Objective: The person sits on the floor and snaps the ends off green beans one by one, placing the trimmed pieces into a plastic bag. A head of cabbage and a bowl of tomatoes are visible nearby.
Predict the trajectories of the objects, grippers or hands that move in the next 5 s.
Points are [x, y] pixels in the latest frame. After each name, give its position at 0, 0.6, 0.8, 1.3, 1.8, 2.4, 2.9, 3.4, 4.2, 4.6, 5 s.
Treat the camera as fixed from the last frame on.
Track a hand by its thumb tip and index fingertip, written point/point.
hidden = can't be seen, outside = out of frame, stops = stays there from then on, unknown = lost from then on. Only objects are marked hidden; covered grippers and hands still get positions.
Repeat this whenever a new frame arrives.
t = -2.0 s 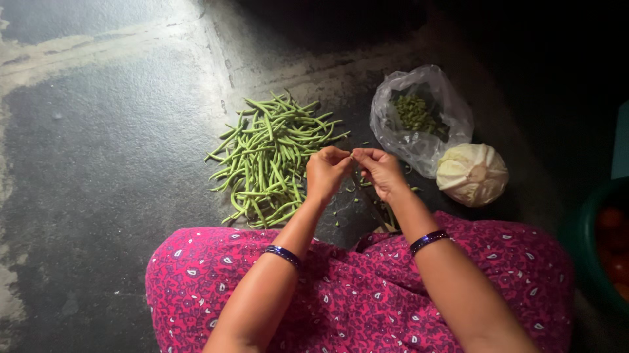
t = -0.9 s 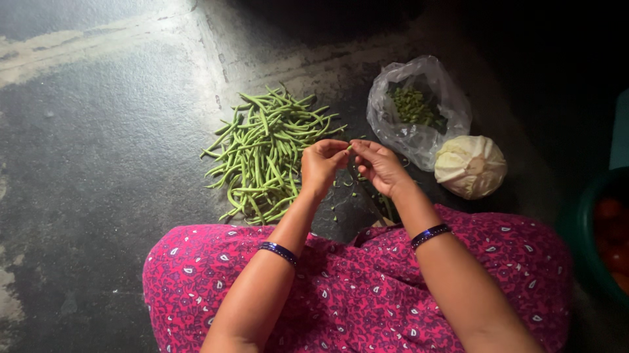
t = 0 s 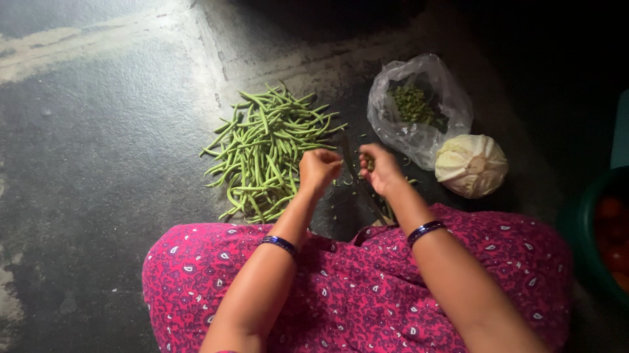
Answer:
green bean: [342, 160] [349, 146] [349, 146] [349, 146] [347, 154] hidden hidden hidden hidden hidden hidden
green bean: hidden hidden hidden hidden hidden hidden hidden hidden hidden [263, 128] [350, 154]
left hand: [338, 163]/[339, 161] [348, 147]/[347, 145] [346, 148]/[345, 144] [344, 148]/[344, 149] [342, 157]/[338, 157] [322, 173]/[328, 165] [264, 169]/[256, 162] [278, 211]/[274, 208] [272, 149]/[275, 147] [276, 145]/[281, 136] [347, 160]/[346, 156]
right hand: [363, 147]/[365, 151] [356, 146]/[351, 142] [356, 145]/[352, 141] [356, 146]/[352, 143] [353, 156]/[349, 152] [447, 120]/[410, 116] [430, 119]/[406, 117] [410, 118]/[399, 118] [400, 121]/[392, 122] [410, 127]/[406, 122] [374, 146]/[363, 149]

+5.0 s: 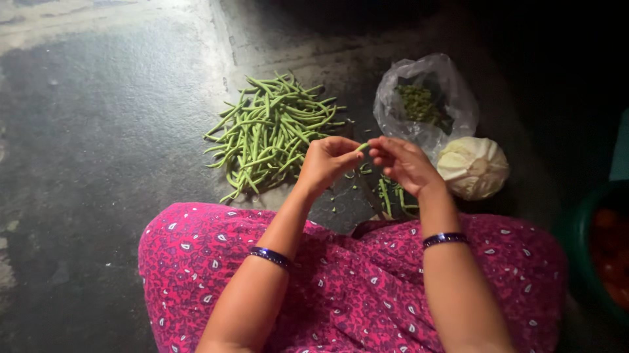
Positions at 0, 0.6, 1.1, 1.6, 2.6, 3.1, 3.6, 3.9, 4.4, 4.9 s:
left hand: [359, 153]/[358, 149] [354, 148]/[352, 143] [354, 145]/[350, 141] [356, 152]/[351, 146] [351, 144]/[350, 140] [355, 147]/[353, 142] [355, 144]/[352, 140] [357, 141]/[353, 137] [354, 149]/[352, 142] [359, 146]/[354, 145]
right hand: [386, 141]/[375, 144] [364, 138]/[363, 139] [365, 136]/[362, 139] [377, 145]/[377, 138] [366, 140]/[363, 139] [382, 137]/[376, 138] [368, 139]/[365, 140] [368, 136]/[367, 138] [378, 136]/[374, 140] [370, 141]/[364, 142]

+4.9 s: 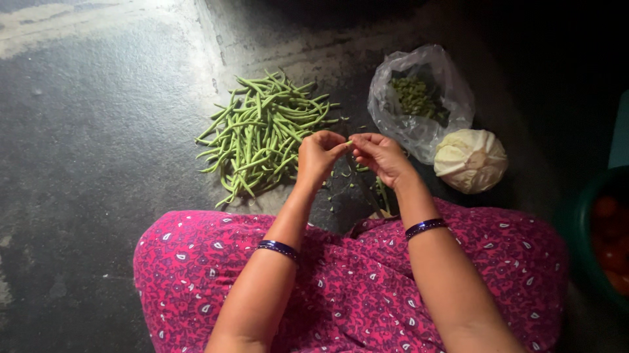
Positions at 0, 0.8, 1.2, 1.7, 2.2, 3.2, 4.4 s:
green bean: [349, 143] [337, 151] [352, 143] [348, 139] [336, 150] [351, 138] [351, 139]
left hand: [348, 144]/[344, 143] [338, 153]/[331, 150] [348, 147]/[344, 140] [344, 140]/[341, 138] [337, 153]/[330, 152] [348, 140]/[346, 139] [349, 140]/[346, 140]

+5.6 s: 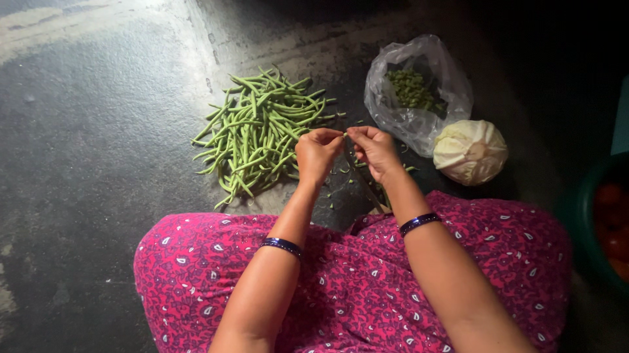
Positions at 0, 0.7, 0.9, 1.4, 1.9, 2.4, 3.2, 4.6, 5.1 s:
green bean: [345, 134] [336, 148] [349, 139] [345, 136] [340, 144] [349, 137] [344, 139] hidden hidden
left hand: [340, 136]/[339, 134] [331, 149]/[331, 145] [344, 143]/[340, 141] [343, 136]/[340, 136] [339, 144]/[334, 143] [343, 138]/[341, 137] [339, 142]/[336, 143] [291, 139]/[292, 133] [308, 116]/[308, 102]
right hand: [351, 132]/[352, 133] [353, 135]/[353, 139] [367, 127]/[356, 133] [351, 131]/[351, 134] [347, 136]/[345, 140] [358, 130]/[353, 132] [351, 138]/[349, 139] [422, 123]/[401, 120] [373, 118]/[360, 115]

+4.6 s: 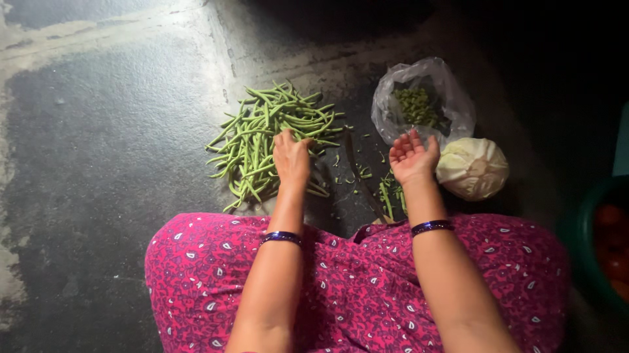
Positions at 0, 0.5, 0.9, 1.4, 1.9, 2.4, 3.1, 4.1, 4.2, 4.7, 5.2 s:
green bean: hidden [331, 134] [364, 153] [360, 143] [357, 147] [343, 161] [365, 150] [356, 150] [354, 153] [360, 144] [360, 151]
left hand: [306, 146]/[307, 141] [326, 124]/[326, 110] [358, 144]/[358, 140] [353, 151]/[349, 149] [352, 151]/[347, 149] [345, 160]/[342, 161] [355, 154]/[361, 151] [353, 151]/[349, 149] [351, 154]/[347, 153] [351, 144]/[358, 142] [354, 148]/[354, 146]
right hand: [433, 136]/[412, 133] [386, 129]/[374, 126] [379, 136]/[370, 133] [365, 144]/[365, 136] [362, 145]/[365, 141] [365, 156]/[367, 151] [381, 133]/[371, 132] [362, 146]/[360, 146] [360, 150]/[359, 149] [377, 143]/[371, 139] [382, 140]/[369, 141]

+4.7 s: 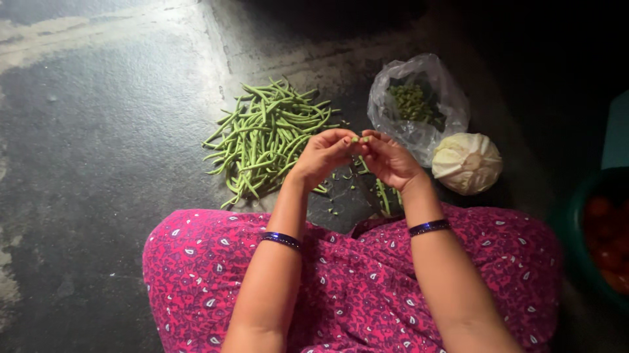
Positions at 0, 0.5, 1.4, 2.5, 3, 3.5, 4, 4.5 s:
left hand: [347, 140]/[355, 138] [351, 144]/[350, 142] [353, 144]/[348, 141] [319, 124]/[310, 121] [349, 148]/[347, 140] [353, 145]/[348, 142] [350, 147]/[357, 141] [352, 146]/[355, 142]
right hand: [374, 140]/[368, 136] [379, 136]/[366, 137] [360, 138]/[357, 137] [374, 136]/[367, 133] [364, 141]/[359, 137] [360, 140]/[358, 139] [371, 141]/[363, 140] [378, 135]/[370, 138]

